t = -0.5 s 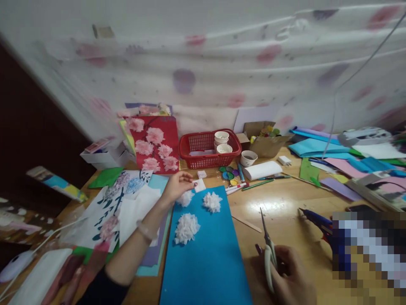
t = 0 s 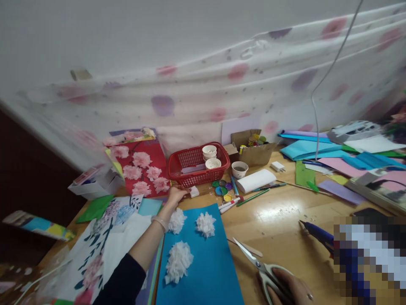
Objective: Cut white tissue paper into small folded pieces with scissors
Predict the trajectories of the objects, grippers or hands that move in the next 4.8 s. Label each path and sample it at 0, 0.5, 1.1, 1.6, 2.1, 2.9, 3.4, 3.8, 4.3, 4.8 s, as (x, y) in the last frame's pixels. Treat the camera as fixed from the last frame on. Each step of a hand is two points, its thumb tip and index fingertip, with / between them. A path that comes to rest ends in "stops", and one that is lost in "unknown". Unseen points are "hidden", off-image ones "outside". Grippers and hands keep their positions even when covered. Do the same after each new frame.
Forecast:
white tissue sheet: (127, 240) (127, 240) (127, 240) (124, 257) (129, 248) outside outside outside outside outside
left hand: (188, 186)/(187, 185) (183, 195)/(183, 193) (119, 276)/(123, 266) (99, 282)/(95, 269) (102, 256)/(106, 246) outside/(177, 297) outside outside outside outside/(182, 304)

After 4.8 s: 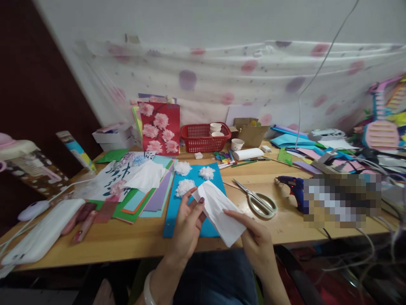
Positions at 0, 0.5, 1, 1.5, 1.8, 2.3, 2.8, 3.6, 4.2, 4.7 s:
white tissue sheet: (220, 213) (213, 216) (218, 230) (218, 222) (218, 236) (219, 246) (221, 246) (236, 242) (231, 237) (233, 237)
left hand: (205, 199)/(197, 188) (195, 196)/(191, 198) (217, 214)/(213, 216) (213, 210)/(210, 212) (216, 221)/(210, 224) (219, 220)/(213, 213) (216, 210)/(210, 204) (230, 233)/(225, 230) (224, 221)/(218, 225) (225, 221)/(219, 210)
right hand: (238, 226)/(225, 213) (227, 238)/(219, 218) (230, 214)/(226, 214) (235, 223)/(244, 205) (239, 235)/(238, 229) (242, 230)/(250, 208) (245, 219)/(237, 232) (253, 215)/(249, 227) (252, 218)/(244, 230) (253, 217)/(244, 224)

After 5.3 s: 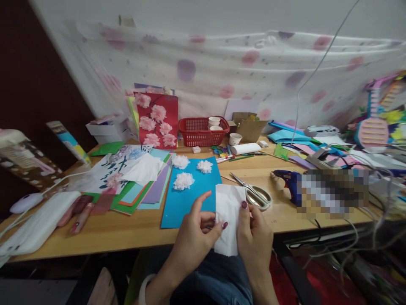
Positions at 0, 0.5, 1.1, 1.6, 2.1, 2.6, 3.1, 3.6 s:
white tissue sheet: (229, 219) (229, 219) (226, 217) (224, 231) (226, 240) (223, 225) (211, 212) (222, 216)
left hand: (226, 221)/(212, 194) (222, 215)/(209, 193) (227, 225)/(210, 193) (228, 220)/(210, 176) (226, 197)/(219, 173) (224, 193)/(219, 199) (210, 183)/(205, 188) (209, 180)/(209, 175)
right hand: (243, 204)/(239, 215) (240, 206)/(237, 212) (238, 207)/(235, 210) (233, 217)/(227, 217) (230, 222)/(223, 219) (232, 218)/(226, 223) (243, 204)/(237, 196) (230, 203)/(229, 212)

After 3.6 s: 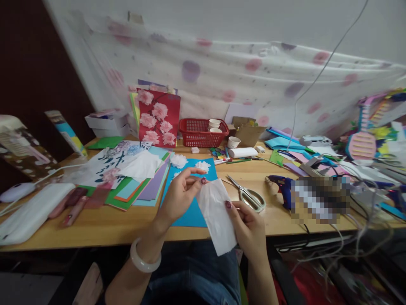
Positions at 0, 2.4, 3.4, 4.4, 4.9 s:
scissors with pale green handles: (245, 193) (242, 226) (244, 228) (234, 225) (231, 225)
white tissue sheet: (218, 216) (204, 177) (207, 185) (200, 182) (196, 180)
left hand: (208, 180)/(207, 176) (204, 185)/(197, 171) (205, 194)/(201, 178) (197, 192)/(192, 183) (195, 193)/(189, 185)
right hand: (227, 204)/(224, 213) (274, 231)/(222, 242) (275, 228)/(225, 244) (258, 229)/(228, 253) (256, 232)/(223, 251)

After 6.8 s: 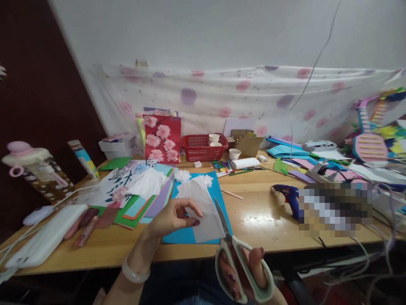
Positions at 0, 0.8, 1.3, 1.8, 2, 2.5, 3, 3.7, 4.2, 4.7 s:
scissors with pale green handles: (230, 241) (235, 242) (237, 242) (236, 241) (237, 239) (235, 238) (234, 236) (256, 218) stops
white tissue sheet: (203, 212) (212, 223) (215, 224) (214, 225) (215, 234) (216, 233) (213, 228) (216, 225) (220, 227) (224, 218)
left hand: (203, 224)/(200, 217) (211, 237)/(213, 233) (211, 239)/(213, 232) (210, 240)/(215, 233) (209, 247)/(219, 242) (214, 251)/(218, 240) (213, 245)/(215, 234) (211, 241)/(219, 226) (219, 223)/(221, 212) (218, 209)/(209, 193)
right hand: (256, 249)/(227, 273) (263, 250)/(228, 272) (267, 249)/(225, 268) (258, 242)/(223, 265) (260, 240)/(218, 254) unknown

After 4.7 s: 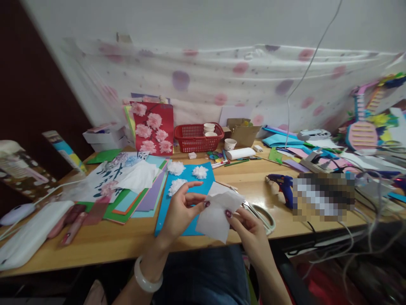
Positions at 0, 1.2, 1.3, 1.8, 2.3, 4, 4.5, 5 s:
scissors with pale green handles: (253, 209) (253, 209) (253, 209) (253, 209) (253, 209) hidden (233, 232) (236, 233)
white tissue sheet: (218, 211) (213, 215) (213, 217) (226, 246) (229, 236) (200, 191) (199, 190) (202, 196)
left hand: (212, 202)/(202, 185) (203, 207)/(206, 194) (205, 208)/(209, 195) (225, 232)/(223, 202) (227, 243)/(210, 205) (194, 205)/(192, 195) (195, 204)/(191, 193) (202, 209)/(194, 198)
right hand: (227, 213)/(220, 205) (229, 220)/(224, 209) (235, 220)/(228, 206) (242, 227)/(238, 236) (242, 218)/(239, 227) unknown

